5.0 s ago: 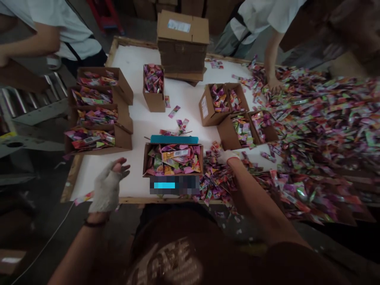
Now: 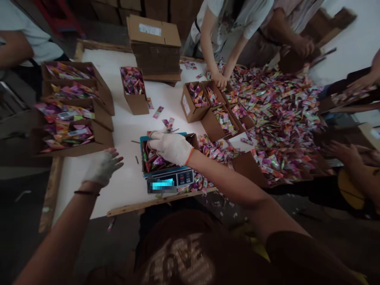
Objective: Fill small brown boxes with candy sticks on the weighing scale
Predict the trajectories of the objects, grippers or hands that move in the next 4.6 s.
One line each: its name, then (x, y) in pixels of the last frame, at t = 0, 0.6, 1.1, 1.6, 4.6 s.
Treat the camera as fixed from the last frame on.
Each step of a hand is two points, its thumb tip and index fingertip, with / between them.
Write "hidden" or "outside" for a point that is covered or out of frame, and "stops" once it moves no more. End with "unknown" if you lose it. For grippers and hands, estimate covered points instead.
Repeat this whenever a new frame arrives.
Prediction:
small brown candy box: (169, 154) (171, 153) (171, 153) (171, 153) (68, 140)
small brown candy box: (220, 123) (220, 123) (220, 123) (220, 123) (170, 149)
left hand: (112, 145)/(113, 149) (124, 143)/(127, 145) (124, 152)/(125, 152) (119, 150)/(119, 152) (117, 146)/(115, 152)
right hand: (159, 150)/(149, 149) (216, 153)/(209, 148) (166, 144)/(156, 146) (236, 156)/(236, 155) (181, 149)/(172, 141)

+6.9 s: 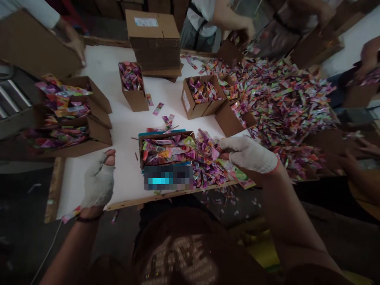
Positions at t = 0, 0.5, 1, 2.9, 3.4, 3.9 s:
small brown candy box: (167, 150) (167, 150) (170, 149) (82, 164) (70, 159) (86, 168)
bunch of candy sticks: (216, 150) (193, 151) (204, 144) hidden hidden hidden
left hand: (116, 155)/(114, 152) (130, 150)/(130, 144) (159, 158)/(157, 141) (79, 147)/(78, 152) (156, 133)/(158, 131) (75, 171)/(66, 171)
right hand: (220, 155)/(216, 156) (206, 149)/(193, 151) (214, 150)/(202, 151) (165, 173)/(161, 176) (179, 173)/(171, 170) (182, 145)/(170, 141)

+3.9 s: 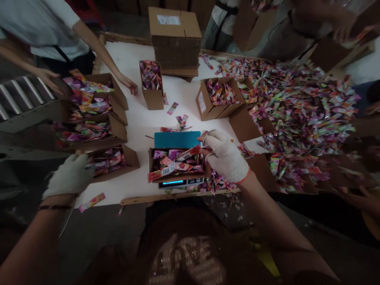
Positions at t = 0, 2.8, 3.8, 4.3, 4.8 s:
small brown candy box: (107, 163) (103, 116) (109, 123) stops
small brown candy box: (264, 172) (177, 154) (188, 152) stops
left hand: (95, 165)/(87, 164) (103, 111)/(126, 121) (155, 158)/(152, 147) (177, 151)/(180, 158) (189, 139)/(191, 131)
right hand: (202, 148)/(190, 143) (190, 149)/(186, 137) (215, 155)/(211, 144) (210, 147)/(201, 148) (228, 147)/(219, 142)

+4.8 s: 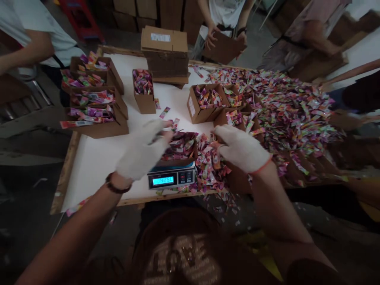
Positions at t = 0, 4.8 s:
left hand: (169, 135)/(173, 128) (145, 147)/(142, 145)
right hand: (209, 143)/(202, 140) (165, 145)/(158, 138)

